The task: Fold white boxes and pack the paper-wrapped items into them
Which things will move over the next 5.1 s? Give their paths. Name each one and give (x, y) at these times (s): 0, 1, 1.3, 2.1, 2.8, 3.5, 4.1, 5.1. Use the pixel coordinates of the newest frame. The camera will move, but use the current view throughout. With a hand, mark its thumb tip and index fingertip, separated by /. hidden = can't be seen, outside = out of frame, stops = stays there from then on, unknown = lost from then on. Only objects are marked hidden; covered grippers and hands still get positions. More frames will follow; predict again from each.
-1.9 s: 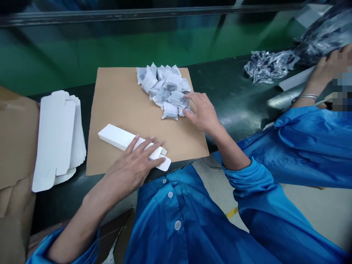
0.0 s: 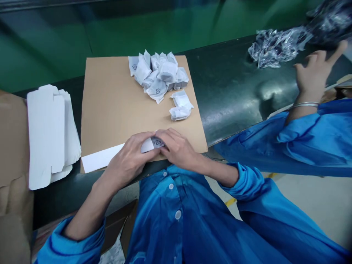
white carton box: (118, 155) (219, 111) (219, 111) (219, 111) hidden hidden hidden hidden
white carton box: hidden (22, 128) (113, 120) (156, 158) (156, 136) (141, 173) (139, 180) (141, 147)
left hand: (149, 154)/(159, 150) (52, 153)/(50, 147) (131, 169)/(123, 154) (129, 170)/(132, 159) (119, 159)/(112, 139) (152, 162)/(140, 150) (156, 161)/(126, 135) (145, 157)/(146, 141)

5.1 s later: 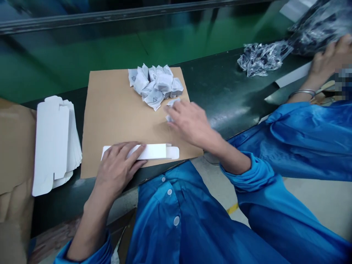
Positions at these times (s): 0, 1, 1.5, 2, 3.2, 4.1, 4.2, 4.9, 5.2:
white carton box: (139, 152) (124, 160) (121, 161) (208, 112) stops
white carton box: hidden hidden hidden (37, 139) (159, 163) (156, 133) (135, 156) (142, 178) (142, 177)
paper-wrapped item: (171, 116) (161, 152) hidden hidden hidden hidden hidden hidden hidden
left hand: (142, 161)/(144, 146) (147, 163)/(160, 164) (149, 159)/(156, 156) (65, 165)/(53, 155) (129, 176)/(130, 167) (118, 181)/(91, 150) (134, 171)/(93, 149) (151, 164)/(139, 153) (155, 163)/(111, 142)
right hand: (166, 125)/(163, 119) (168, 154)/(160, 148) (153, 159)/(147, 136) (218, 91)/(216, 86) (155, 175)/(140, 156) (157, 151)/(152, 134) (148, 166)/(141, 145) (133, 135)/(143, 143) (133, 157)/(134, 154)

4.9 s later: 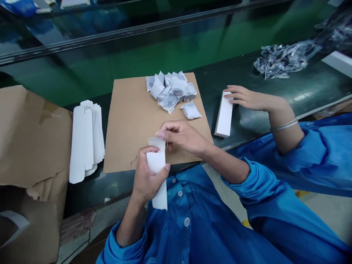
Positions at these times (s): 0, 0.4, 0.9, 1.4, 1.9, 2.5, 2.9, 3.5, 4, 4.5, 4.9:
white carton box: (158, 175) (158, 173) (162, 179) (153, 147) (152, 151) (145, 151) (142, 156) (151, 153) (224, 108) stops
white carton box: hidden hidden hidden hidden hidden hidden hidden hidden (78, 131) (158, 157) (169, 160)
paper-wrapped item: (191, 111) (191, 111) (191, 111) (191, 111) (190, 138) (189, 140) (177, 147) hidden hidden hidden hidden
left hand: (166, 163)/(156, 151) (170, 162)/(136, 139) (172, 168)/(152, 142) (156, 145)/(136, 127) (174, 159)/(186, 152) (167, 153)/(175, 158) (167, 159)/(175, 162) (173, 155)/(181, 144) (83, 155)/(82, 152) (140, 176)/(126, 157) (146, 164)/(144, 156)
right hand: (155, 134)/(161, 142) (154, 153)/(154, 151) (162, 163)/(155, 161) (171, 150)/(164, 141) (196, 120)/(190, 113) (189, 149)/(186, 139) (181, 151)/(174, 147) (172, 146)/(172, 130) (215, 100)/(215, 90) (165, 159)/(163, 157) (171, 168)/(162, 148)

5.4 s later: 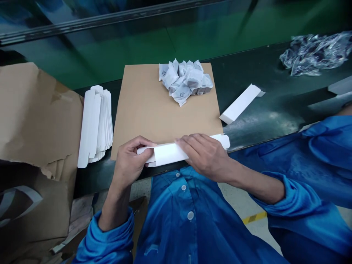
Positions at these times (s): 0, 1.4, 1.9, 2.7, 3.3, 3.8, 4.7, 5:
white carton box: (183, 150) (177, 163) (180, 163) (152, 143) (151, 145) (147, 147) (142, 154) (228, 113)
paper-wrapped item: (181, 94) (181, 94) (181, 94) (183, 107) (188, 154) (175, 143) hidden hidden
left hand: (154, 148)/(153, 146) (180, 155)/(154, 125) (171, 146)/(156, 130) (164, 153)/(162, 133) (169, 155)/(176, 159) (166, 153)/(173, 155) (172, 147)/(166, 128) (112, 136)/(94, 123)
right hand: (185, 152)/(176, 139) (170, 143)/(166, 140) (170, 159)/(162, 136) (193, 113)/(186, 116) (195, 151)/(189, 142) (178, 151)/(177, 126) (171, 140)/(164, 119) (243, 87)/(242, 76)

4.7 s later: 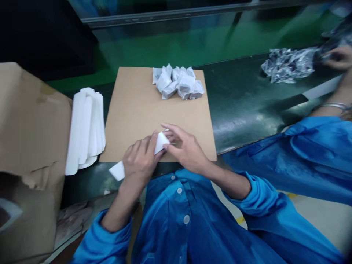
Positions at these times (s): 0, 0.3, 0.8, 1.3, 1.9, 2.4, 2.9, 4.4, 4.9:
white carton box: (140, 156) (221, 115) (242, 104) stops
white carton box: hidden (75, 120) (126, 125) (182, 139) (180, 149) (179, 148) (152, 139) (166, 171) (158, 143)
left hand: (168, 149)/(162, 130) (107, 139)/(87, 127) (123, 153)/(120, 145) (101, 116)/(94, 102) (152, 141)/(150, 138) (149, 151)/(150, 148) (163, 149)/(129, 125) (172, 160)/(162, 137) (145, 137)/(125, 121)
right hand: (167, 142)/(160, 122) (233, 92)/(232, 81) (133, 143)/(132, 127) (179, 129)/(178, 120) (179, 155)/(170, 137) (178, 155)/(170, 138) (167, 152)/(165, 131) (169, 153)/(157, 149) (166, 153)/(157, 142)

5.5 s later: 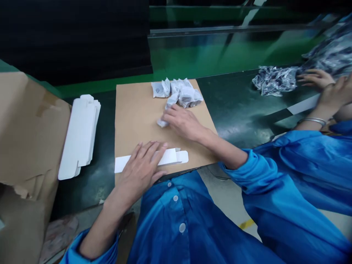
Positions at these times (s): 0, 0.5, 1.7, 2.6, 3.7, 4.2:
white carton box: (150, 159) (148, 161) (141, 157) (228, 116) stops
white carton box: (77, 137) (77, 137) (79, 126) (156, 147) (176, 157) (154, 161)
paper-wrapped item: (164, 119) (182, 126) hidden hidden hidden hidden
left hand: (164, 168)/(167, 147) (160, 166)/(177, 168) (109, 150)/(95, 134) (137, 176)/(98, 149) (146, 157)/(150, 152) (168, 151)/(147, 133)
right hand: (171, 120)/(165, 121) (185, 136)/(181, 126) (169, 154)/(165, 141) (163, 160)/(159, 155) (181, 156)/(170, 148) (162, 176)/(158, 142)

